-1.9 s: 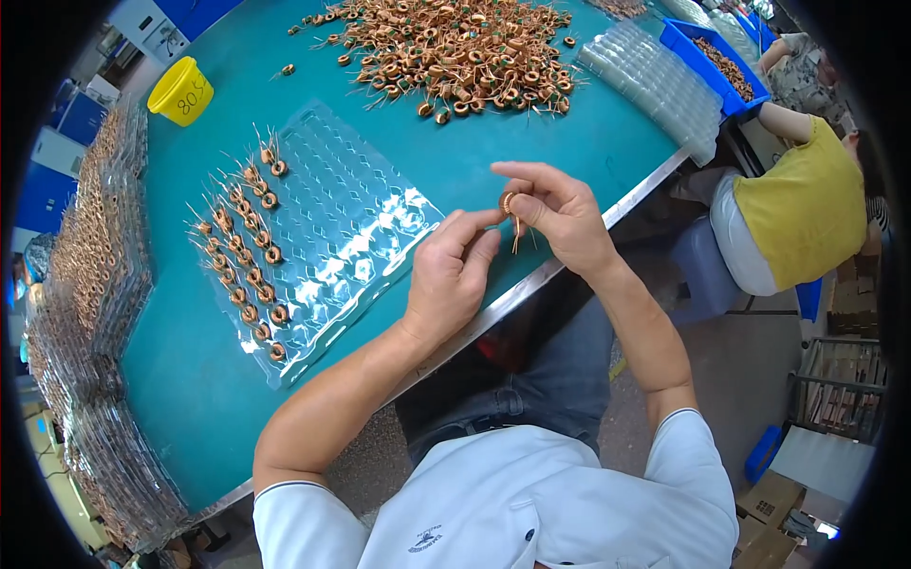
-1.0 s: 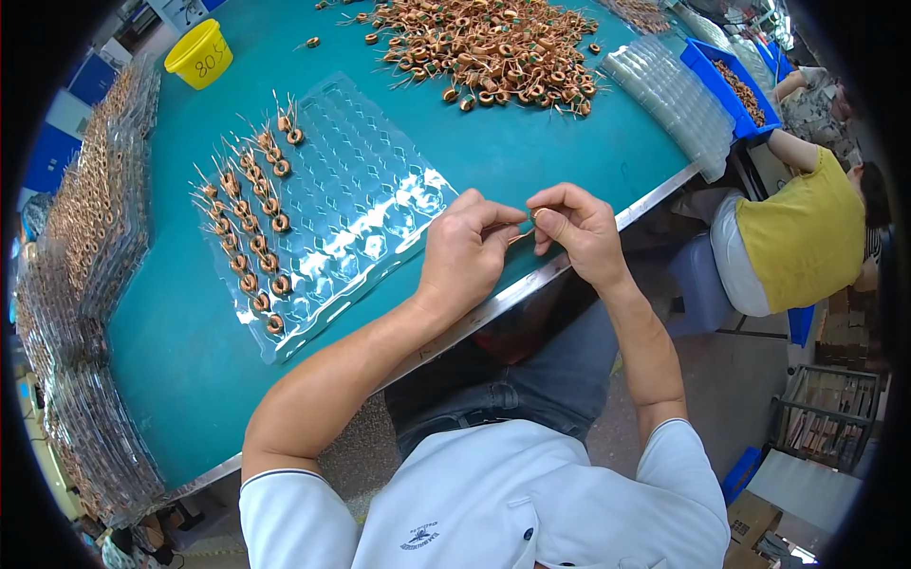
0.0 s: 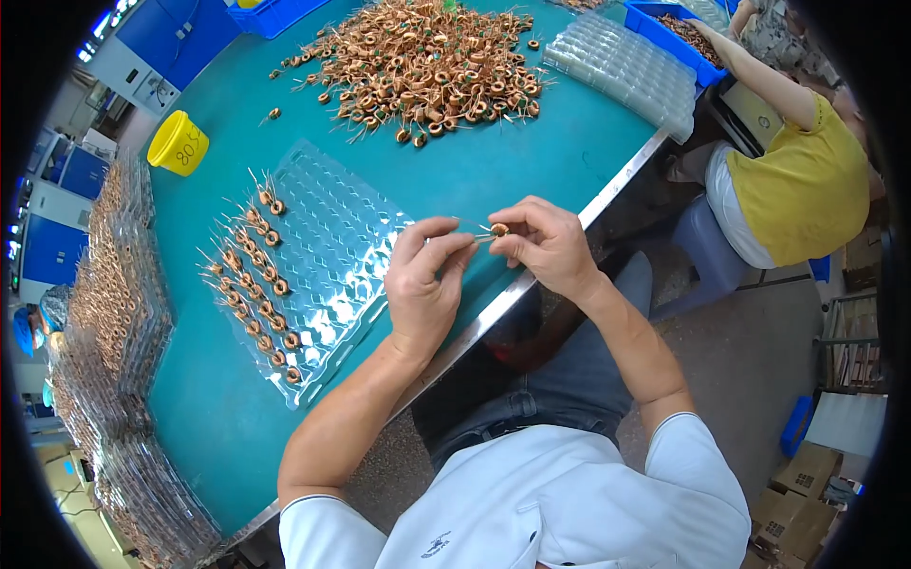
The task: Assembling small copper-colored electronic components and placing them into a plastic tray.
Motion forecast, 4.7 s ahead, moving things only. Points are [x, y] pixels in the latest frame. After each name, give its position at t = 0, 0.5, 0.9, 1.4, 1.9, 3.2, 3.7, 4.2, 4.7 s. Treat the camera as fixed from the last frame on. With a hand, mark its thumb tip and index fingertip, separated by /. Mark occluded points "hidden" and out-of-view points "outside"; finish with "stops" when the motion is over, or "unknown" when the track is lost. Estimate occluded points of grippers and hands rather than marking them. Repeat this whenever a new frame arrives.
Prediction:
copper-wound toroid coil: [498, 230] [499, 239] [496, 237] [488, 245] [498, 242] [486, 248] [501, 252] [499, 256] [491, 247]
left hand: [466, 247]/[467, 238] [479, 243]/[469, 237] [475, 237]/[457, 217] [475, 242]/[469, 212] [504, 256]/[498, 230] [494, 252]/[499, 231] [475, 246]/[484, 238] [478, 246]/[487, 240] [451, 240]/[472, 230]
right hand: [497, 240]/[493, 221] [495, 253]/[502, 223] [487, 253]/[503, 225] [488, 258]/[493, 234] [495, 252]/[504, 232] [507, 263]/[509, 238] [502, 262]/[500, 242] [502, 265]/[501, 250] [495, 258]/[490, 248]

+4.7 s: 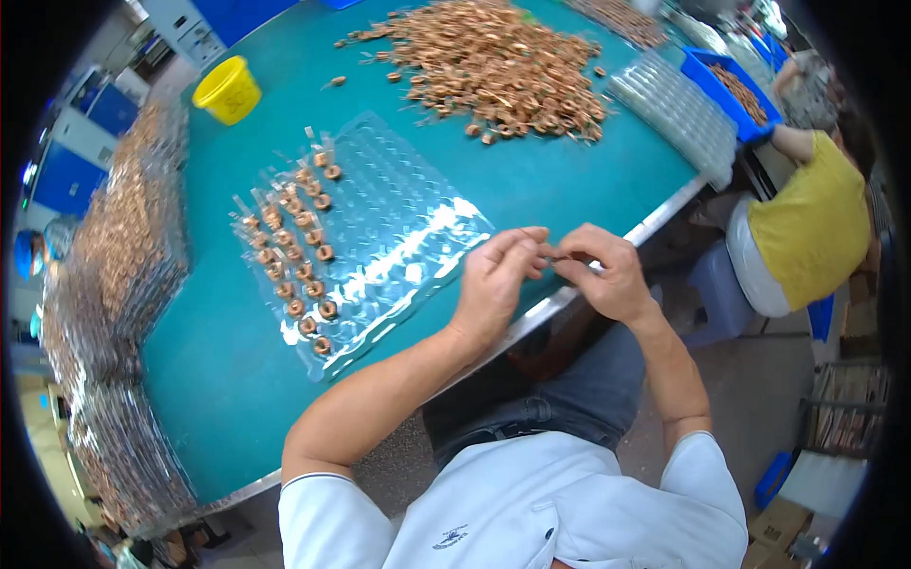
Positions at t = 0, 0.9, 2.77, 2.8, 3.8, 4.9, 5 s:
copper-wound toroid coil: [549, 255] [351, 143] stops
copper-wound toroid coil: hidden hidden [507, 200] [511, 216] [593, 277] [605, 295] [608, 293]
left hand: [529, 239]/[546, 234] [561, 285]/[571, 279] [524, 227]/[523, 207] [527, 229]/[532, 212] [569, 293]/[573, 287] [587, 286]/[581, 293] [587, 281]/[583, 286]
right hand: [563, 265]/[562, 254] [402, 119]/[404, 98] [525, 193]/[528, 191] [529, 216]/[532, 213] [587, 295]/[594, 273] [593, 299]/[610, 286] [594, 298]/[613, 288]

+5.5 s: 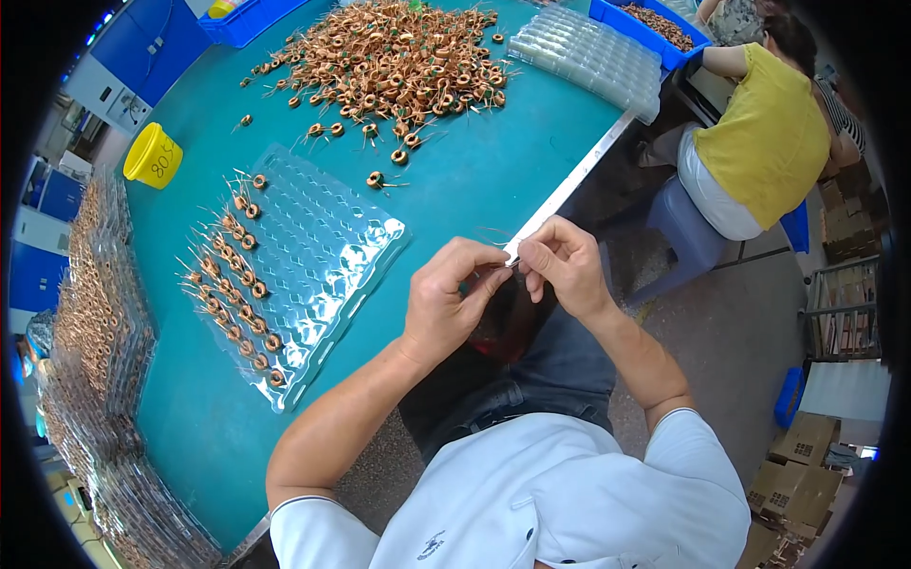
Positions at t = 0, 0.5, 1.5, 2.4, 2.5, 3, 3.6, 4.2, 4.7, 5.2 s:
copper-wound toroid coil: [521, 260] [521, 271] [509, 280] [461, 241] [449, 236] [277, 160] stops
copper-wound toroid coil: [316, 129] [316, 129] [316, 129] [316, 129] [316, 129] [319, 130] [322, 131] [366, 103] [476, 212] [509, 241]
left hand: [507, 273]/[502, 260] [502, 274]/[500, 269] [520, 288]/[520, 277] [470, 238]/[465, 240] [454, 230]/[451, 230] [443, 245]/[443, 230] [439, 249]/[446, 244] [437, 239]/[431, 216] [460, 236]/[460, 246] [473, 246]/[468, 255]
right hand: [524, 244]/[526, 249] [513, 288]/[516, 263] [520, 249]/[511, 234] [505, 147]/[499, 158] [478, 161]/[474, 165] [247, 156]/[256, 156] [300, 146]/[291, 139] [331, 98]/[340, 101] [447, 205]/[456, 196] [512, 232]/[501, 230]

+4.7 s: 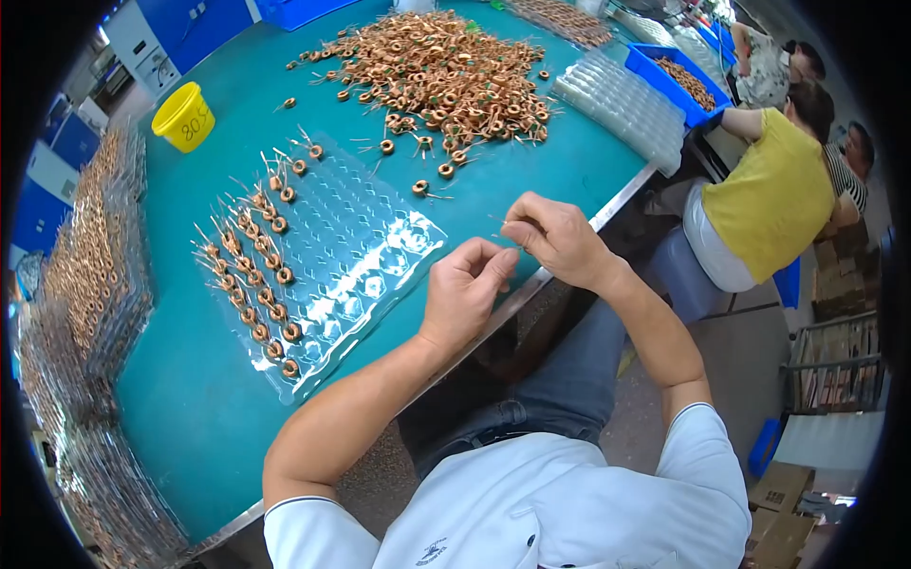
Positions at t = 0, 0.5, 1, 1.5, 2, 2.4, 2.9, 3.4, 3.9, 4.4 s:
copper-wound toroid coil: [518, 235] [550, 265] [557, 288] [561, 288] [556, 281] [562, 273] [555, 280] [557, 289] [552, 283] [542, 286]
left hand: [514, 254]/[509, 263] [519, 265]/[512, 272] [541, 274]/[535, 271] [511, 290]/[543, 280] [531, 288]/[537, 275] [537, 291]/[536, 273] [533, 282]/[532, 272] [528, 275]/[527, 278] [556, 292]/[550, 273] [544, 289]/[546, 274]
right hand: [508, 223]/[516, 217] [561, 258]/[549, 254] [557, 289]/[549, 279] [561, 288]/[553, 282] [563, 277]/[555, 271] [565, 271]/[555, 263] [547, 292]/[542, 272] [545, 302]/[553, 282] [539, 288]/[560, 276] [549, 295]/[558, 279]

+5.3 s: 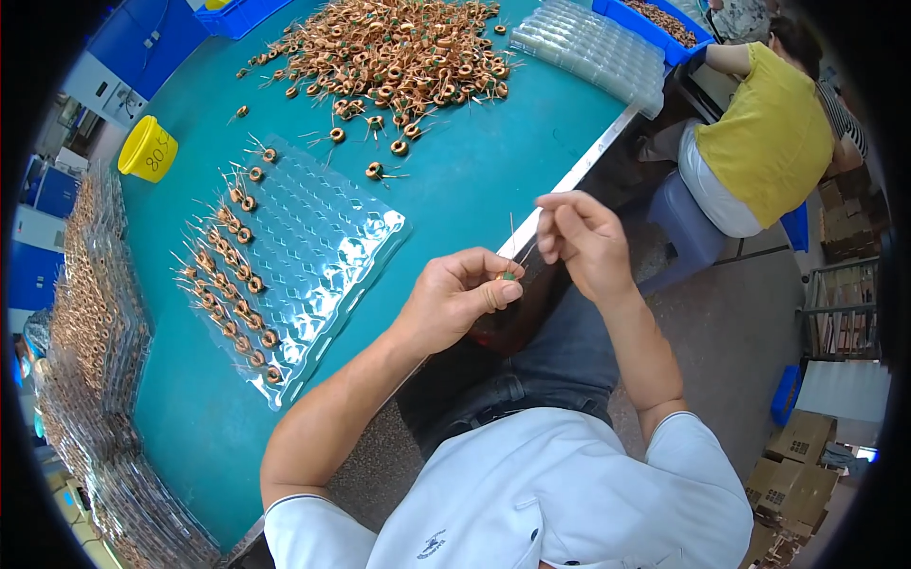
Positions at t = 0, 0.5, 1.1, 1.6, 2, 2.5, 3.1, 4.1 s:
copper-wound toroid coil: [507, 279] [508, 287] [489, 252] [503, 264] [499, 267] [506, 270] [512, 227] [263, 170]
left hand: [515, 286]/[515, 274] [521, 295]/[521, 283] [491, 254]/[496, 242] [483, 253]/[484, 248] [476, 245]/[481, 249] [463, 237]/[482, 252] [463, 238]/[473, 223] [464, 254]/[473, 247]
right hand: [563, 206]/[539, 201] [535, 248]/[531, 242] [498, 271]/[499, 247] [501, 275]/[500, 255] [499, 278]/[499, 260] [505, 278]/[503, 262] [504, 235]/[506, 213] [239, 176]/[250, 172]

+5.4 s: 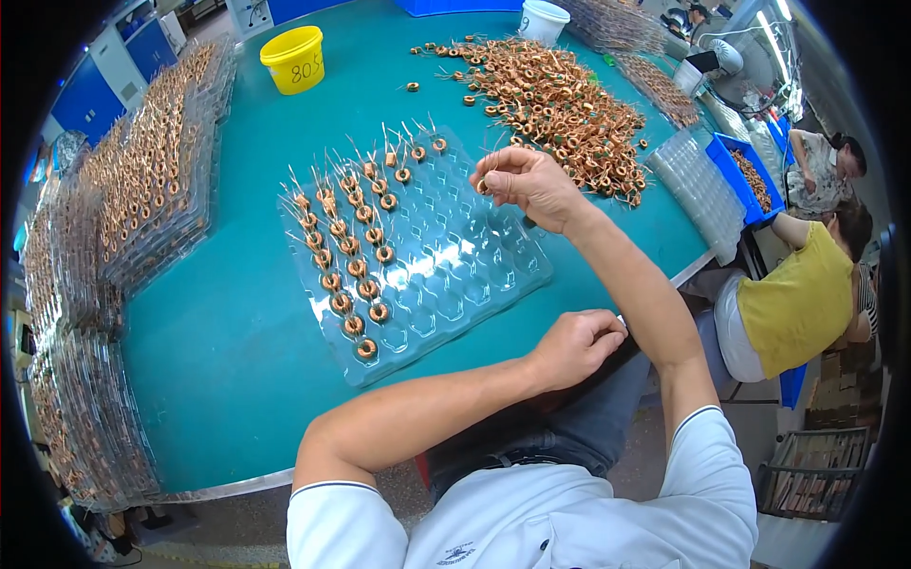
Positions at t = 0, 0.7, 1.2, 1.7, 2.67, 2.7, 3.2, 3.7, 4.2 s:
copper-wound toroid coil: [483, 186] [431, 166] stops
copper-wound toroid coil: hidden hidden [515, 158] [620, 278] [631, 318] [630, 318] [625, 329] stops
left hand: [621, 335]/[622, 332] [619, 340]/[620, 335] [621, 336]/[623, 335] [610, 301]/[625, 273] [626, 335]/[626, 316] [627, 337]/[624, 317] [606, 333]/[617, 320] [609, 342]/[609, 333] [612, 334]/[616, 330]
right hand: [487, 178]/[479, 168] [435, 153]/[439, 142] [515, 168]/[510, 154] [620, 279]/[615, 272] [635, 317]/[627, 305] [634, 318]/[627, 305] [627, 326]/[622, 318] [631, 329]/[627, 322] [633, 331]/[628, 326]

